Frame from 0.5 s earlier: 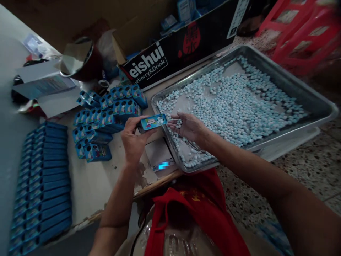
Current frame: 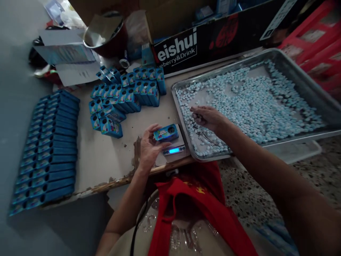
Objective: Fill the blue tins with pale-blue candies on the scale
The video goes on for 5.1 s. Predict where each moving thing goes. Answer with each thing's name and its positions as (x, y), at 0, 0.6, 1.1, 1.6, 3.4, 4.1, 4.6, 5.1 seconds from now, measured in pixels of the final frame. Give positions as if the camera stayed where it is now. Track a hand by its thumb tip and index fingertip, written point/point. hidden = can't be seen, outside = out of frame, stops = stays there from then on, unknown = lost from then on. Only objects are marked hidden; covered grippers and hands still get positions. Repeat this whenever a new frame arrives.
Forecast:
blue candy tin: (166, 133) (166, 135) (166, 135) (176, 133) hidden hidden (70, 186) (70, 186)
blue candy tin: (111, 127) (111, 127) (111, 127) (111, 127) (173, 134) (173, 132) (173, 132) (173, 128)
left hand: (171, 142)/(157, 128) (139, 153)/(135, 147) (141, 156)/(138, 151) (177, 140)/(179, 128) unknown
right hand: (187, 108)/(195, 109) (193, 122)/(197, 123) (163, 131)/(177, 127) (192, 119)/(196, 116) (177, 136)/(176, 131) (210, 127)/(208, 122) (218, 102)/(224, 104) (206, 97)/(215, 107)

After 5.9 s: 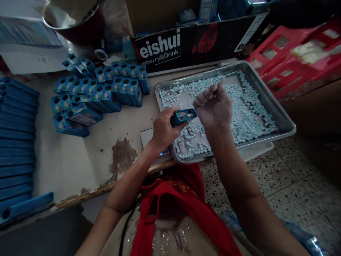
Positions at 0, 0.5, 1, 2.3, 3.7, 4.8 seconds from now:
blue candy tin: (184, 117) (152, 132) (148, 138) (152, 137) (15, 168) hidden
blue candy tin: (69, 126) (69, 126) (69, 126) (69, 126) (69, 126) (153, 138)
left hand: (186, 123)/(180, 113) (156, 138)/(147, 129) (138, 144)/(132, 130) (152, 135)/(151, 135) (27, 168)/(14, 157) unknown
right hand: (216, 72)/(212, 92) (188, 123)/(190, 123) (188, 128)/(187, 127) (182, 131)/(186, 129) (83, 132)/(77, 128) (161, 137)/(162, 139)

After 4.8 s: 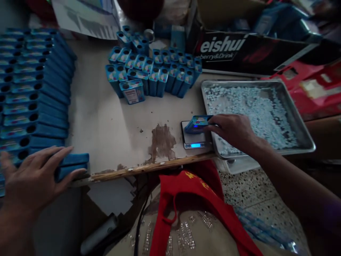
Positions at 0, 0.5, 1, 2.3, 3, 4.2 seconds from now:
blue candy tin: (199, 124) (200, 120) (200, 120) (198, 123) (236, 102) (203, 123)
right hand: (207, 126)/(207, 128) (245, 119)/(250, 122) (221, 134)/(215, 117) (238, 108)/(235, 114) (224, 98)/(220, 104) (223, 115)/(225, 117)

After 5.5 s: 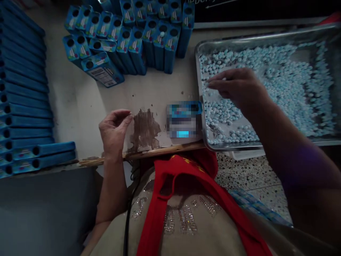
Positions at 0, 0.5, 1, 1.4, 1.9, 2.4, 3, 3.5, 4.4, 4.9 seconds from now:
blue candy tin: (186, 110) (186, 110) (186, 110) (186, 110) (191, 112) (190, 114) (18, 144) (41, 142) (34, 140) (34, 140)
blue candy tin: (103, 70) (103, 70) (103, 70) (103, 70) (103, 70) (103, 70) (107, 89) (162, 87) (189, 113) (189, 113)
left hand: (134, 116)/(128, 114) (156, 118)/(151, 114) (157, 123)/(154, 119) (156, 124)/(154, 119) (197, 122)/(199, 100) (189, 121)/(191, 109) (48, 140)/(36, 127) (52, 132)/(52, 134) (108, 122)/(107, 118) (141, 121)/(140, 112)
right hand: (205, 88)/(205, 87) (225, 108)/(227, 107) unknown

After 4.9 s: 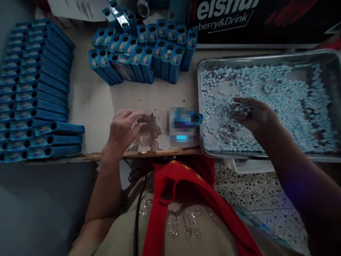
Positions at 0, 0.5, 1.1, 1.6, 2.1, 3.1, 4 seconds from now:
blue candy tin: (188, 118) (187, 118) (196, 115) (186, 106) (220, 70) (183, 115) (183, 115)
left hand: (144, 123)/(145, 114) (185, 129)/(180, 106) (194, 124)/(191, 111) (185, 114)/(182, 102) (224, 100)/(234, 104) (181, 124)/(167, 103) (142, 116)/(134, 111)

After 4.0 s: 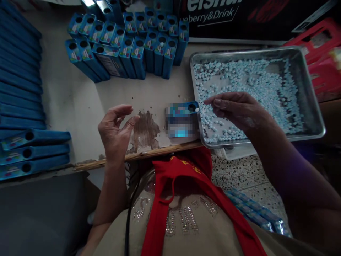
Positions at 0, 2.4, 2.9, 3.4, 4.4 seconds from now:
blue candy tin: (184, 110) (41, 129) (45, 128) (45, 126) (43, 122)
blue candy tin: (169, 57) hidden (182, 113) (174, 112) (185, 107)
left hand: (140, 114)/(130, 109) (43, 131)/(28, 125) (58, 131)/(37, 125) (99, 113)/(88, 110) (189, 113)/(186, 99)

